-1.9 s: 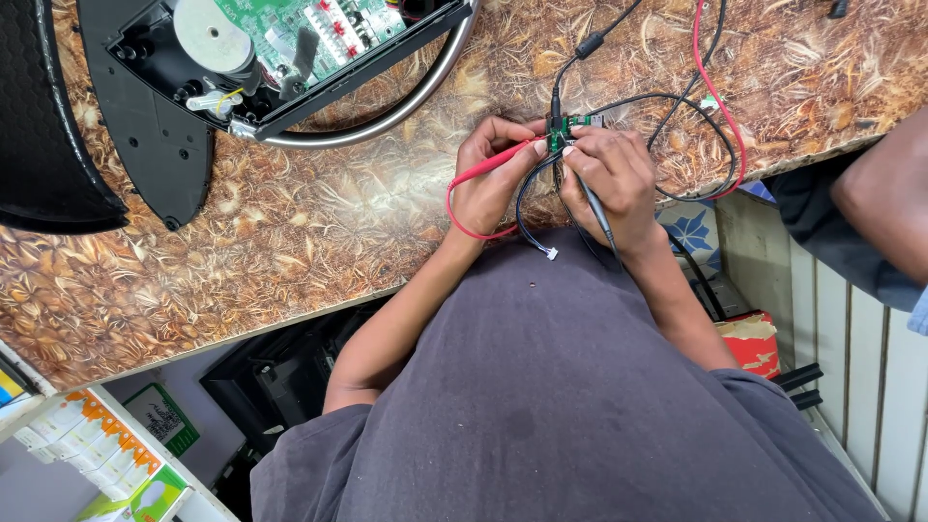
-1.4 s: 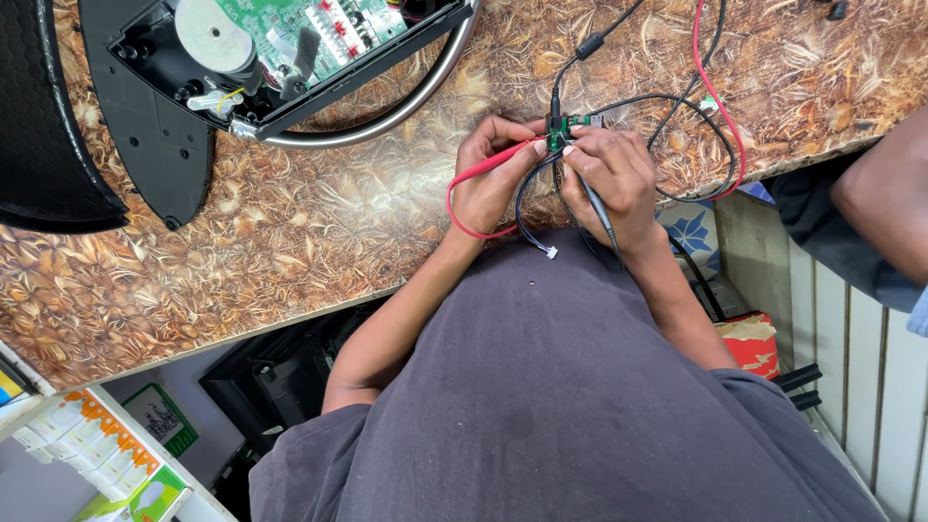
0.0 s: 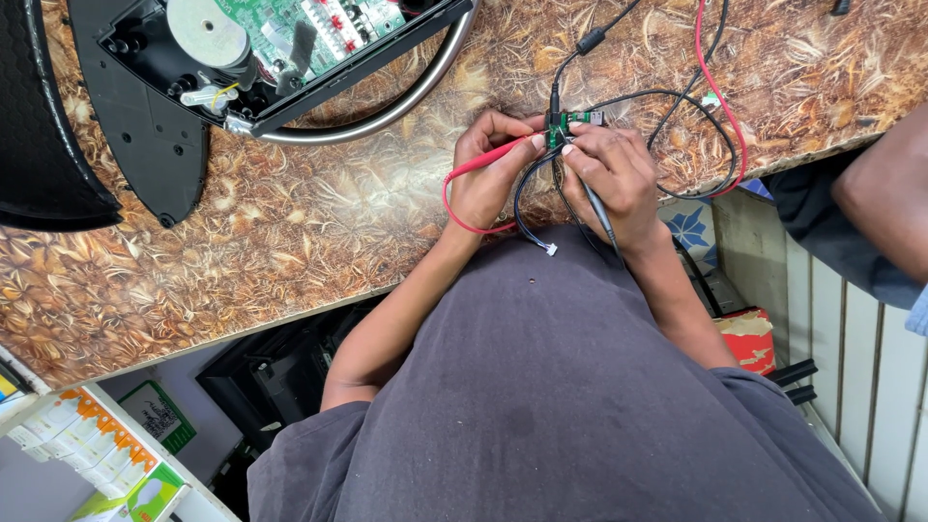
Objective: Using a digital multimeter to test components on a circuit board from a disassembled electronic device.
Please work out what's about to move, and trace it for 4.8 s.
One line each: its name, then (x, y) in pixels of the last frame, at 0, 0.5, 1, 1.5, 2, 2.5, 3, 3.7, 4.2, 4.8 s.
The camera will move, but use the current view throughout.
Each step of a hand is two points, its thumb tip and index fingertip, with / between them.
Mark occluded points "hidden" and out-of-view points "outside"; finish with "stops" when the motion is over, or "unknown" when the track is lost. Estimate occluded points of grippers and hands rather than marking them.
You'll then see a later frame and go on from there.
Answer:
right hand: (567, 162)/(562, 156) (566, 159)/(561, 155) (568, 161)/(562, 154) (572, 164)/(574, 154) (577, 165)/(581, 159) (574, 168)/(579, 166) (570, 169)/(573, 166) stops

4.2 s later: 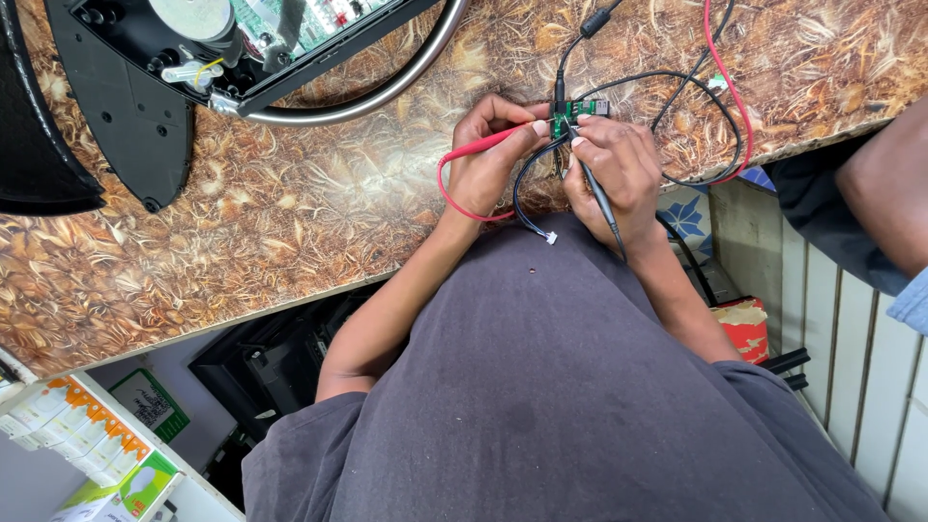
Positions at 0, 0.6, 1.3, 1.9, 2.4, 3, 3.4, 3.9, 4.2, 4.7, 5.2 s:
right hand: (573, 152)/(571, 148) (576, 153)/(573, 148) (574, 154)/(572, 150) (575, 154)/(572, 150) (575, 152)/(571, 149) (577, 154)/(584, 150) (577, 152)/(577, 149) (575, 152)/(574, 149) (575, 155)/(574, 148) (583, 159)/(598, 159) (575, 180)/(575, 171)

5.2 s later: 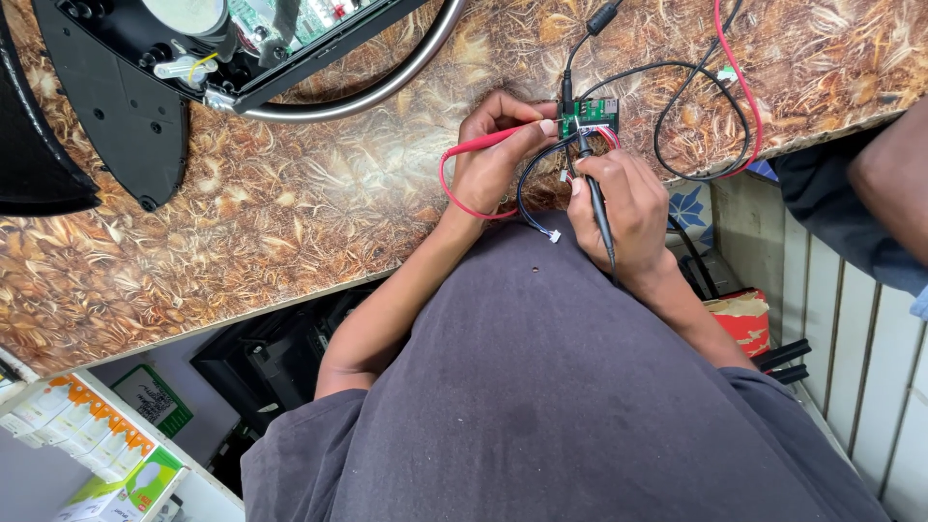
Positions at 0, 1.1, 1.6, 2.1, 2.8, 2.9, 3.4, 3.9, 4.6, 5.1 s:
black multimeter probe: (593, 188) (588, 194) (588, 193) (587, 193) (586, 192) (586, 192) (585, 191) (591, 187) (611, 182) (621, 172)
small green circuit board with wires: (589, 115) (589, 117) (588, 117) (587, 117) (589, 118) (589, 118) (587, 117) (589, 114) (600, 96) (605, 101)
left hand: (548, 127)/(539, 123) (550, 130)/(540, 122) (552, 130)/(540, 124) (549, 130)/(539, 125) (550, 130)/(537, 125) (549, 129)/(538, 126) (550, 130)/(539, 124) (549, 124)/(540, 119) (551, 107)/(539, 105) (551, 111)/(541, 108)
right hand: (580, 179)/(581, 170) (577, 173)/(575, 168) (577, 172)/(575, 167) (576, 170)/(574, 166) (576, 172)/(574, 167) (577, 172)/(573, 166) (577, 172)/(573, 166) (578, 172)/(577, 166) (603, 174)/(602, 155) (619, 158)/(614, 154)

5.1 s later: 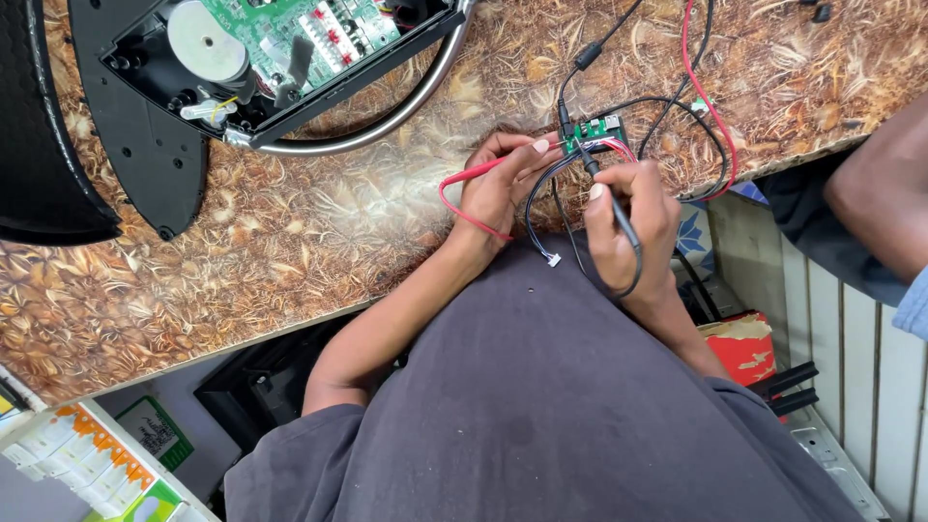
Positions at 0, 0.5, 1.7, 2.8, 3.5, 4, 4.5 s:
black multimeter probe: (609, 197) (636, 182) (632, 183) (622, 184) (629, 182) stops
right hand: (606, 185)/(602, 181) (630, 163)/(623, 165) (622, 163)/(614, 166) (615, 166)/(609, 170) (622, 163)/(613, 166) stops

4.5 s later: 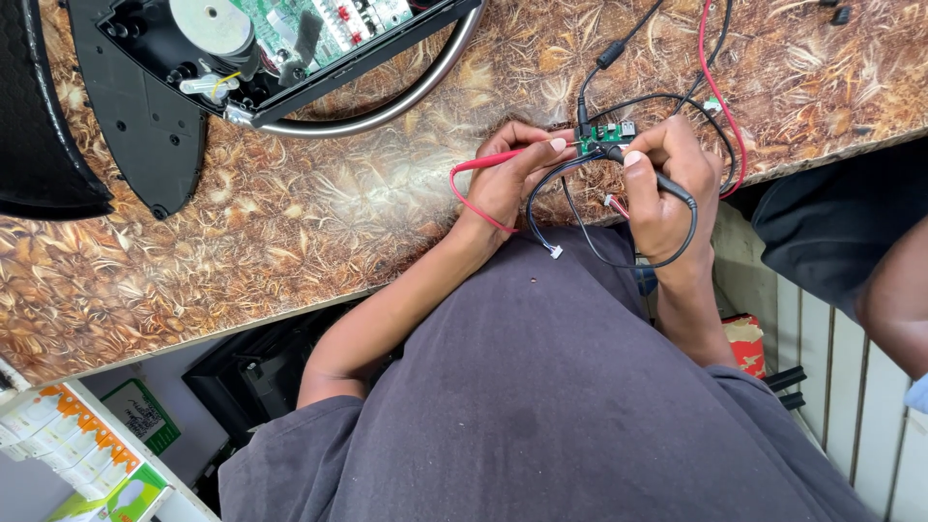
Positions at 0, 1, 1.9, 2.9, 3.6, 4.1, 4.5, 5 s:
black multimeter probe: (648, 174) (651, 175) (648, 176) (647, 177) (647, 156) (638, 175) (635, 178) (624, 178)
right hand: (638, 157)/(631, 158) (644, 157)/(637, 158) (642, 157)/(633, 160) (639, 156)/(629, 158) (642, 152)/(626, 118) (612, 152)/(619, 148) (604, 158)/(611, 151) (601, 157)/(609, 151)

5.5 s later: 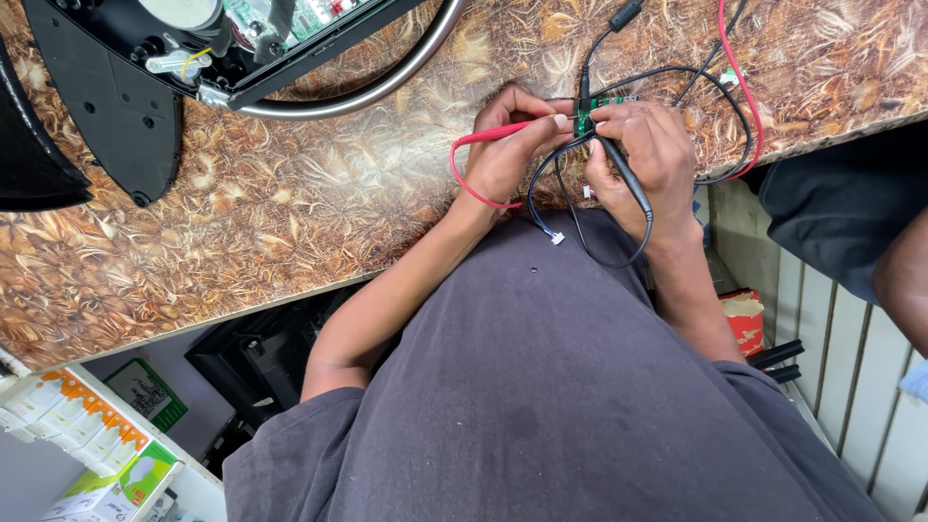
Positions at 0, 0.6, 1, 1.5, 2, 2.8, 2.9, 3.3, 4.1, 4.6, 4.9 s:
red multimeter probe: (505, 130) (501, 128) (501, 127) (504, 125) (506, 125) (502, 127) (501, 130) (503, 140) (477, 124) (467, 123) (480, 138)
black multimeter probe: (621, 162) (619, 161) (617, 161) (617, 160) (617, 160) (639, 160) (649, 160) (652, 159) (687, 154) (688, 157) (686, 166)
left hand: (559, 122)/(549, 119) (558, 115)/(546, 116) (559, 113)/(547, 114) (560, 112)/(548, 113) (558, 112)/(550, 114) (558, 111)/(546, 109) (557, 111)/(546, 112) (548, 113)/(535, 115) (509, 111)/(507, 91) (499, 116)/(489, 96) (527, 122)/(512, 96)
right hand: (599, 139)/(604, 134) (598, 137)/(603, 131) (596, 137)/(602, 131) (595, 137)/(601, 132) (596, 138)/(600, 131) (612, 134)/(619, 125) (624, 132)/(635, 126) (631, 129)/(625, 111) (673, 130)/(659, 105) (656, 134)/(651, 119) (652, 139)/(644, 124)

